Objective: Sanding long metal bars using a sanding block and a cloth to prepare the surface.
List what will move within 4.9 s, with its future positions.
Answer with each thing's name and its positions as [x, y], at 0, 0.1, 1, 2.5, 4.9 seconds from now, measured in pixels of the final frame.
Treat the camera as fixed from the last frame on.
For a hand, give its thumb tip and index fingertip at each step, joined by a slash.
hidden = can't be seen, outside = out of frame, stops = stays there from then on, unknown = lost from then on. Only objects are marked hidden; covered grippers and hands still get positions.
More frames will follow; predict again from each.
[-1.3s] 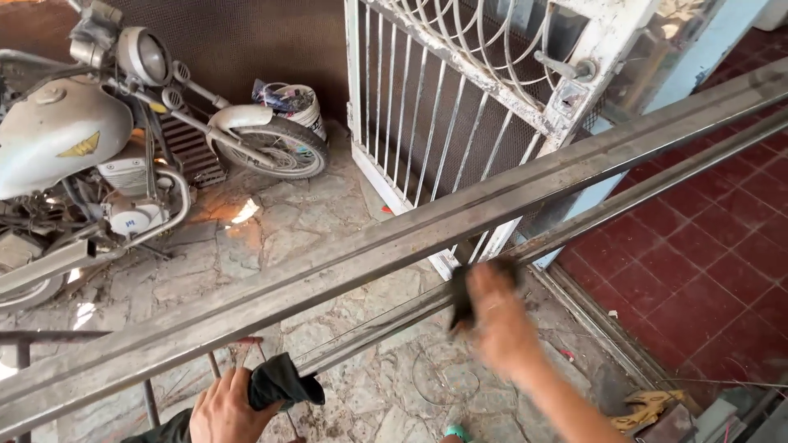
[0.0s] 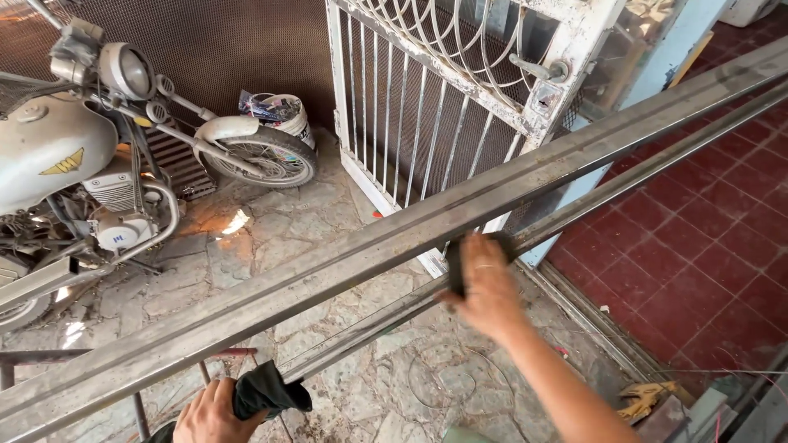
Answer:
dark sanding pad: [474, 261] [437, 294] [450, 305] [375, 334] [410, 305]
right hand: [434, 302]/[465, 235] [399, 352]/[421, 274] [418, 355]/[436, 285] [350, 395]/[350, 314] [385, 348]/[408, 271]

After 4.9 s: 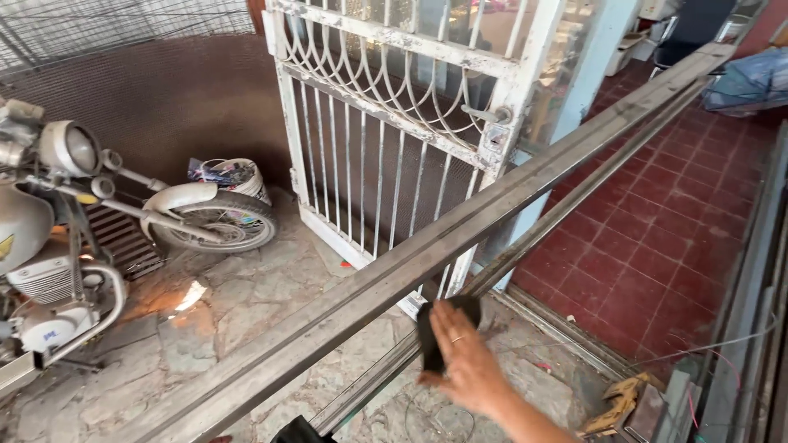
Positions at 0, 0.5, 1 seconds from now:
dark sanding pad: [445, 329] [469, 307] [497, 282]
right hand: [426, 376]/[439, 297] [436, 354]/[456, 281] [460, 340]/[482, 262]

